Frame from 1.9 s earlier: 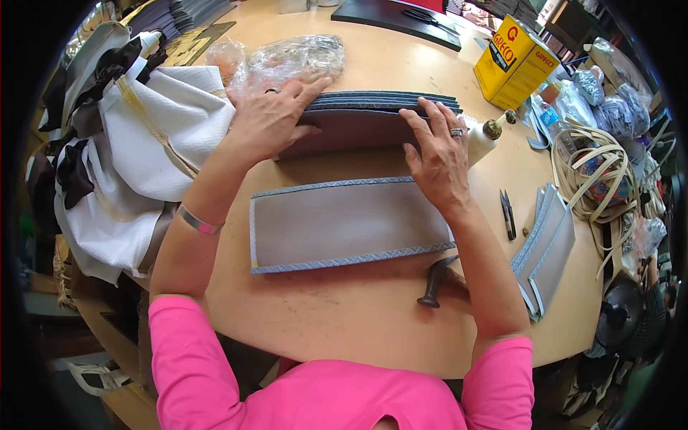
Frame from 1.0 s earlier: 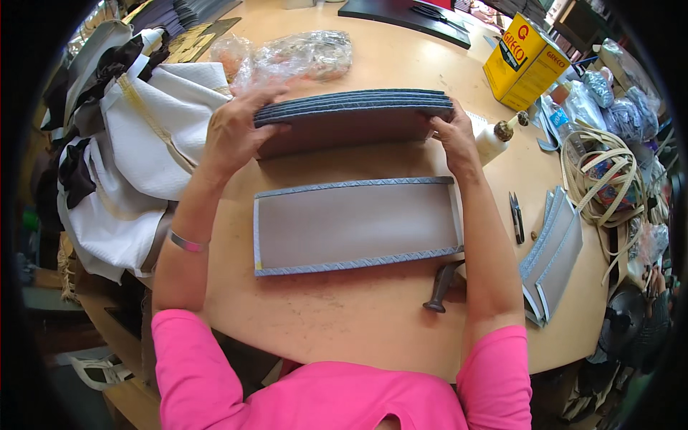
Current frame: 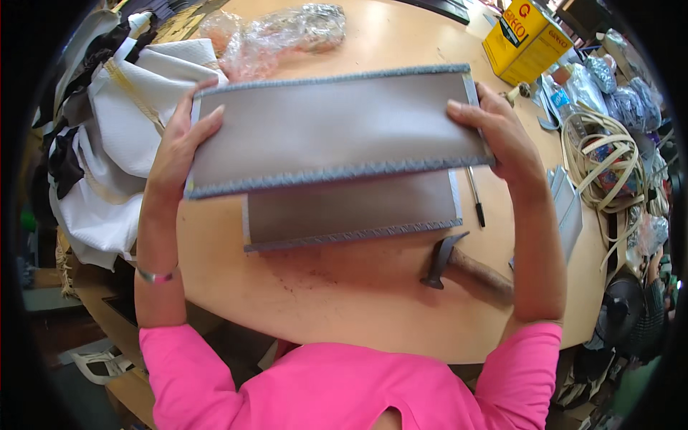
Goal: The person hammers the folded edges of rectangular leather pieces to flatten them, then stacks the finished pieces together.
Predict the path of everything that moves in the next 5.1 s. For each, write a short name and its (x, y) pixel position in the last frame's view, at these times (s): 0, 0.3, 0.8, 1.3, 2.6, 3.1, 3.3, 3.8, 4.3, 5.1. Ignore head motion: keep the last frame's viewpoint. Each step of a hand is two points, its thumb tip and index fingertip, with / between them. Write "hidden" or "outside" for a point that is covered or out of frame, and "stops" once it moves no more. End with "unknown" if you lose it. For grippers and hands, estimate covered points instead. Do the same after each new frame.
stack of grey leather panels with blue edges: (335, 129) (348, 191) (348, 198) (348, 207) (341, 185) (344, 179) (347, 176) (357, 176) (347, 180) (359, 60)
stack of grey leather panels with blue edges: (353, 210) (354, 225) (355, 243) (365, 157) (338, 142) (342, 135) (343, 133) (361, 134) (365, 144) (336, 115)
left hand: (221, 109)/(218, 84) (250, 170)/(246, 142) (253, 183)/(236, 154) (257, 191)/(254, 170) (256, 214)/(209, 152) (323, 216)/(346, 192) (325, 205)/(344, 187) (332, 189)/(347, 151) (322, 188)/(348, 120) (364, 43)/(351, 59)
right hand: (444, 106)/(440, 92) (443, 179)/(448, 160) (441, 179)/(445, 157) (434, 195)/(433, 158) (427, 189)/(432, 158) (427, 187)/(431, 157) (428, 186)/(433, 156) (426, 188)/(430, 158) (425, 181)/(427, 155) (438, 193)/(432, 178)

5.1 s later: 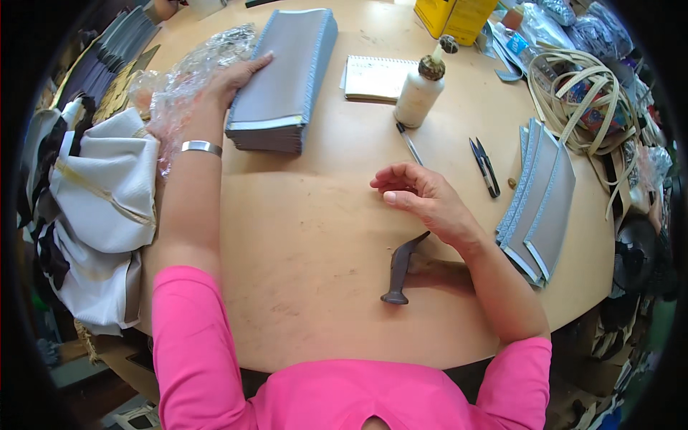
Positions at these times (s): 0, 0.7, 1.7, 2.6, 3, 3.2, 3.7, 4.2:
stack of grey leather panels with blue edges: (284, 70) (289, 57) (279, 58) stops
stack of grey leather panels with blue edges: (269, 138) (267, 122) (265, 131) stops
stack of grey leather panels with blue edges: (539, 202) (539, 202) (534, 199) (572, 219) (557, 193) (337, 281) (293, 264) (276, 251)
hammer with wooden handle: (430, 271) (430, 271) (430, 271) (430, 271) (430, 271) (441, 281) (491, 273) (491, 273)
left hand: (276, 54)/(272, 74) (240, 67)/(248, 68) (502, 240)/(500, 206) (528, 240)/(521, 195) (515, 265)/(493, 100) (304, 252)/(267, 106) (281, 253)/(311, 184) (249, 253)/(267, 181)
right hand: (383, 196)/(376, 178) (275, 100)/(315, 83) (552, 202)/(565, 190) (583, 216)/(587, 188) (495, 291)/(531, 223) (423, 271)/(405, 242) (450, 261)/(467, 194) (411, 237)/(400, 205)

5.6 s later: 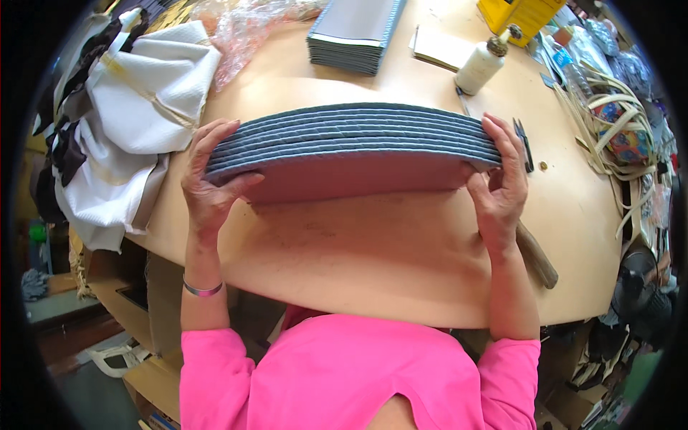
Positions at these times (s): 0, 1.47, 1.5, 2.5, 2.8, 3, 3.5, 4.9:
stack of grey leather panels with blue edges: (353, 150) (342, 185) (343, 185) (329, 160) (322, 172) (318, 177) (330, 180) (351, 163)
left hand: (261, 179)/(226, 118) (257, 181)/(247, 154) (254, 182)/(247, 155) (299, 146)/(302, 135) (301, 154)/(304, 143) (296, 153)/(301, 150) (315, 161)/(312, 142) (263, 195)/(255, 133)
right hand: (472, 173)/(485, 118) (427, 160)/(429, 144) (427, 160)/(430, 144) (413, 126)/(383, 123) (357, 165)/(376, 131) (367, 158)/(371, 142) (360, 174)/(356, 164) (417, 173)/(430, 130)

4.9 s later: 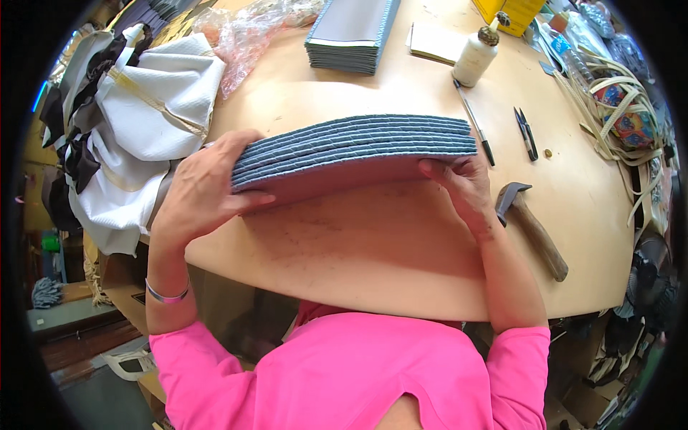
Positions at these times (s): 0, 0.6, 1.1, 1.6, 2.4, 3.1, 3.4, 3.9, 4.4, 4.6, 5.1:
stack of grey leather panels with blue edges: (353, 19) (353, 19) (353, 19) (353, 19) (353, 19) (353, 19) (353, 19) (353, 19) (353, 19) (349, 36) (345, 45)
stack of grey leather panels with blue edges: (353, 159) (340, 156) (333, 31) (352, 9) (349, 11) (350, 9) (352, 11) (350, 10) (353, 9) (344, 9) (342, 12)
left hand: (270, 195)/(259, 136) (296, 179)/(293, 130) outside/(304, 2) outside/(338, 2) outside/(333, 4) outside/(336, 8) outside/(336, 3) outside/(332, 6) outside outside outside
right hand: (418, 166)/(429, 124) (416, 159)/(418, 120) outside outside outside outside outside outside outside outside outside

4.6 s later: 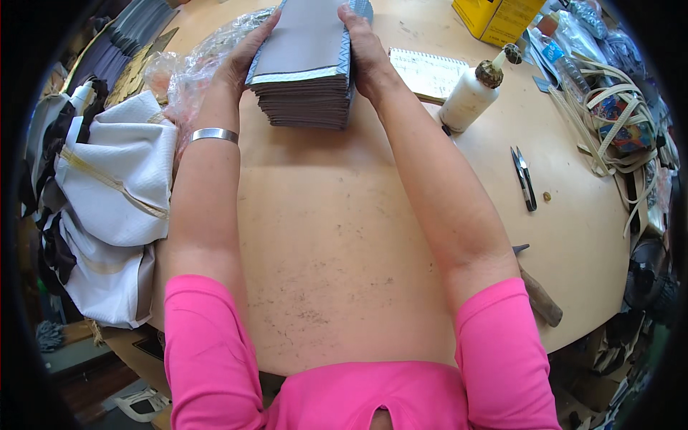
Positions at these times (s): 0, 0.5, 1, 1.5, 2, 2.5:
stack of grey leather panels with blue edges: (304, 103) (304, 104) (306, 103) (316, 99) (321, 98) (323, 95)
stack of grey leather panels with blue edges: (306, 120) (306, 122) (308, 121) (317, 119) (327, 116) (328, 112)
stack of grey leather panels with blue edges: (305, 39) (304, 42) (305, 41) (312, 36) (314, 36) (316, 26)
left hand: (273, 14)/(281, 20) (272, 19)/(286, 26) (253, 28)/(285, 42) (252, 27)/(295, 32) (272, 20)/(294, 30) (260, 27)/(288, 38)
right hand: (343, 8)/(330, 15) (344, 2)/(342, 7) (361, 24)/(339, 30) (357, 13)/(332, 26) (358, 11)/(337, 27) (368, 11)/(359, 29)

